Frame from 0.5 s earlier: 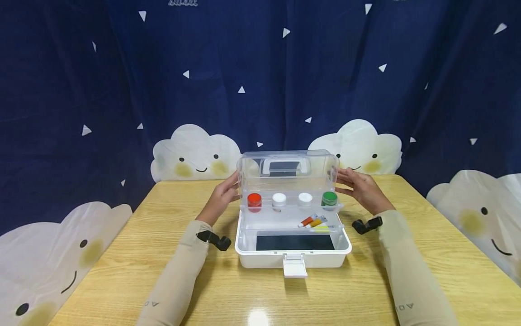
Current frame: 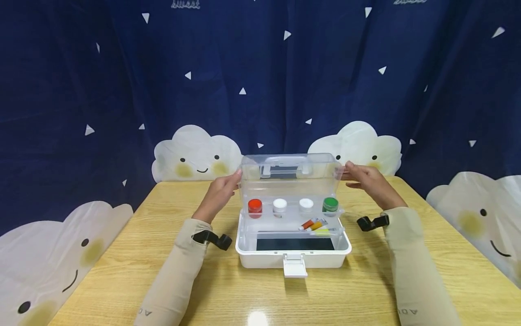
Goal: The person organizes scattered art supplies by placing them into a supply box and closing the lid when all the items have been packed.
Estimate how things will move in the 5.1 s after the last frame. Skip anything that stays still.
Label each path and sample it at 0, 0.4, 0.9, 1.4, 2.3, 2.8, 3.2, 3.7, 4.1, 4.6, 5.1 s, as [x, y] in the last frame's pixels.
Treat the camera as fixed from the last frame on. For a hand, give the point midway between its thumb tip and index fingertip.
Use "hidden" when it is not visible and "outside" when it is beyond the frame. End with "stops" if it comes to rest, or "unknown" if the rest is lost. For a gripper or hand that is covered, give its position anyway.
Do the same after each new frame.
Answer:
white plastic supply box with clear hinged lid: [291, 217] [292, 218] [292, 217] [290, 208] [287, 205] stops
left hand: [244, 173] [247, 183] [251, 185] [249, 188] [252, 201] [252, 204] [251, 206] [251, 206] [266, 213] [282, 219] [280, 214]
right hand: [343, 167] [338, 168] [340, 175] [337, 185] [329, 203] [329, 205] [329, 207] [330, 206] [316, 211] [297, 220] [295, 219]

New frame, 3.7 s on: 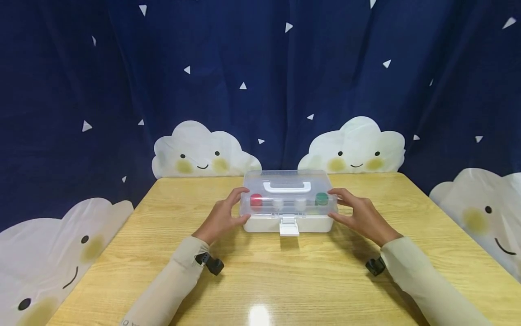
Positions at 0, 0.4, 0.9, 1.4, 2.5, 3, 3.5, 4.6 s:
left hand: [252, 204] [267, 211] [283, 216] [281, 212] [284, 202] [285, 201] [285, 203] [284, 209]
right hand: [332, 204] [317, 208] [299, 217] [297, 217] [293, 202] [293, 200] unknown

